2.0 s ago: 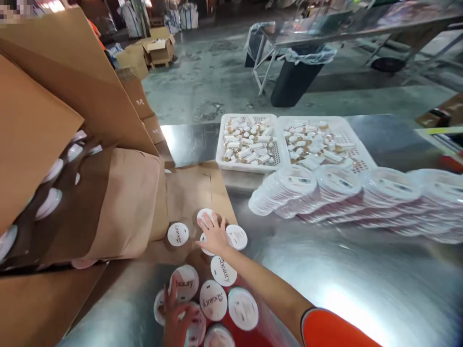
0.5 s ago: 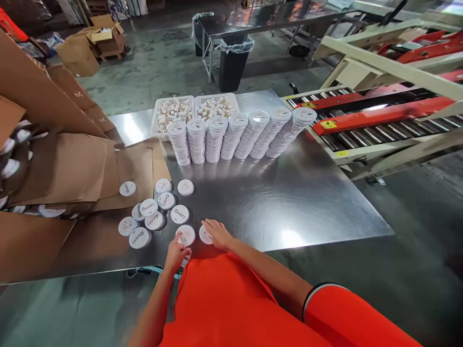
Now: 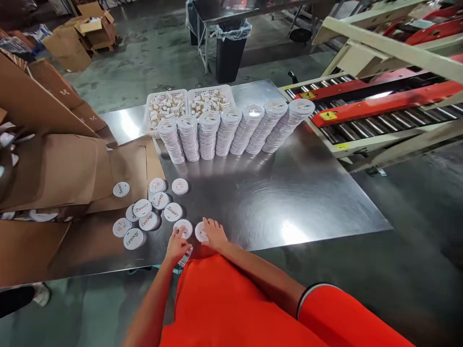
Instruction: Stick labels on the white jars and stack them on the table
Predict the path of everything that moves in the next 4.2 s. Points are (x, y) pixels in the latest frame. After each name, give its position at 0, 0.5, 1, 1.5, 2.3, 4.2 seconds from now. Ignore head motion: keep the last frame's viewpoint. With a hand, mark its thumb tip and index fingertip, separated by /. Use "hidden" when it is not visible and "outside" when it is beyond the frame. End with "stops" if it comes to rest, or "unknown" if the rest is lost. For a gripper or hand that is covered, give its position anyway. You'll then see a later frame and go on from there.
white round jar: (173, 212) (173, 212) (177, 211) (224, 214) (222, 229) (222, 226)
white round jar: (179, 186) (179, 186) (179, 186) (179, 186) (179, 186) (241, 226)
label strip with teal backing: (184, 257) (167, 266) (149, 276) (153, 270) (155, 271) hidden
right hand: (204, 244)/(201, 219) (201, 239)/(197, 215) (171, 220)/(168, 202) (226, 227)/(225, 207) (235, 239)/(222, 226) (242, 219)/(248, 219)

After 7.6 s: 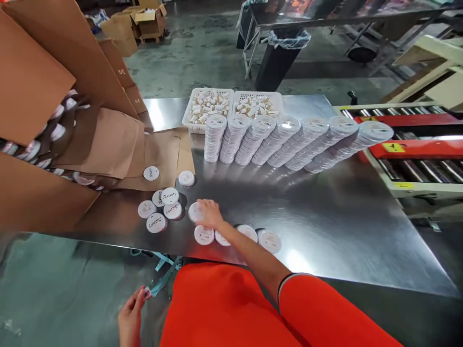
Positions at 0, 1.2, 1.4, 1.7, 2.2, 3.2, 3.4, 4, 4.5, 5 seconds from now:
white round jar: (197, 212) (273, 241) stops
label strip with teal backing: hidden (184, 249) (198, 250) (211, 251) (186, 244) (189, 250) (195, 251) (217, 254) (221, 250) (214, 257)
right hand: (198, 224)/(196, 202) (185, 251)/(186, 243) (200, 251)/(202, 244) (214, 246)/(215, 247) (292, 245)/(291, 252) (280, 247)/(280, 251) (278, 246)/(280, 249) (252, 242)/(249, 233) (228, 249)/(225, 247) (254, 235)/(251, 238)

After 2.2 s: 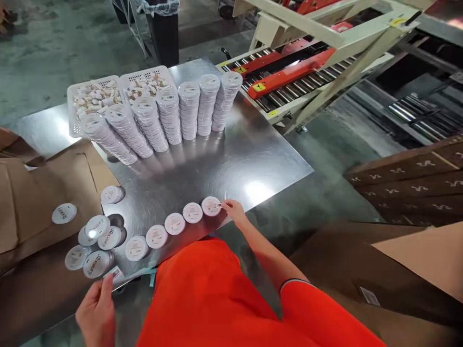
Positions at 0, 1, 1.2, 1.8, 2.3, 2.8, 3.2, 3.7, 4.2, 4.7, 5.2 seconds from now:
label strip with teal backing: (116, 275) (125, 275) (129, 273) (142, 265) (141, 261) (145, 267) (138, 272) (139, 272) (137, 273) (129, 265) (130, 269)
left hand: (111, 275)/(114, 285) (123, 273)/(123, 282) unknown
right hand: (219, 202)/(221, 208) (217, 206)/(218, 210) (215, 207)/(218, 208) (176, 228)/(174, 219) (143, 258)/(146, 254) (181, 218)/(181, 221) (199, 213)/(199, 215) (198, 213)/(199, 215) (203, 211)/(202, 209) (129, 271)/(127, 262) (126, 276)/(130, 267)

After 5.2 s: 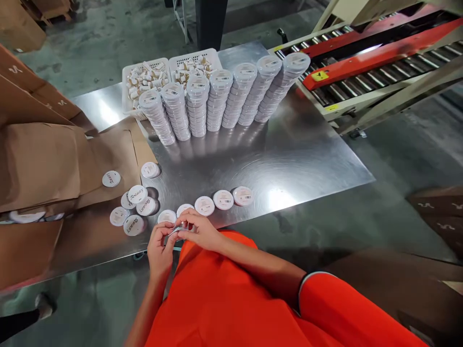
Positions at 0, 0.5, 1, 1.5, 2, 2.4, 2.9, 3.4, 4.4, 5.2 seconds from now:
label strip with teal backing: (176, 231) (176, 233) (175, 235) (170, 239) (169, 241) (169, 238) (166, 238) (165, 245) (153, 249) (153, 241)
left hand: (175, 231)/(174, 235) (179, 232)/(176, 241) (174, 232)/(172, 242) (168, 237)/(168, 246) (168, 237)/(168, 247) (167, 235)/(169, 243) (165, 238)/(166, 240) (160, 238)/(162, 250) (147, 244)/(151, 254) (146, 240)/(151, 249)
right hand: (175, 235)/(176, 229) (177, 228)/(180, 228) (205, 202)/(204, 205) (211, 205)/(211, 209) (210, 205)/(214, 203) (201, 209)/(199, 206) (165, 240)/(169, 237) (179, 216)/(181, 220) (189, 214)/(193, 217) (156, 238)/(156, 231)

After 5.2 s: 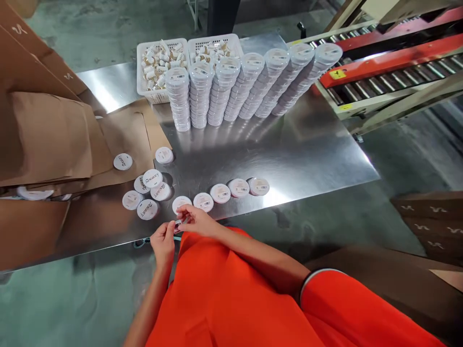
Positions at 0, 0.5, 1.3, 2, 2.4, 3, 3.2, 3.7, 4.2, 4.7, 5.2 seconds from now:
white round jar: (259, 186) (259, 186) (259, 186) (259, 186) (259, 186) (259, 186) (259, 186) (257, 185) (240, 185) (226, 189) hidden
label strip with teal backing: (178, 224) (173, 225) (178, 234) hidden hidden hidden hidden (177, 235) (182, 238) (175, 245) (164, 253)
left hand: (173, 221)/(176, 231) (174, 225)/(175, 229) (180, 225)/(176, 235) (188, 226)/(189, 232) (187, 227)/(188, 232) (187, 227)/(188, 233) (186, 226)/(186, 234) (174, 229)/(176, 236) (179, 232)/(179, 236) (173, 238)/(172, 238) (159, 247)/(161, 246)
right hand: (181, 221)/(179, 214) (174, 226)/(178, 222) (188, 205)/(188, 210) (189, 207)/(189, 211) (188, 207)/(189, 210) (189, 206)/(190, 203) (193, 202)/(193, 203) (254, 195)/(253, 182) (238, 195)/(235, 182) (209, 210)/(204, 192) (184, 220)/(177, 205)

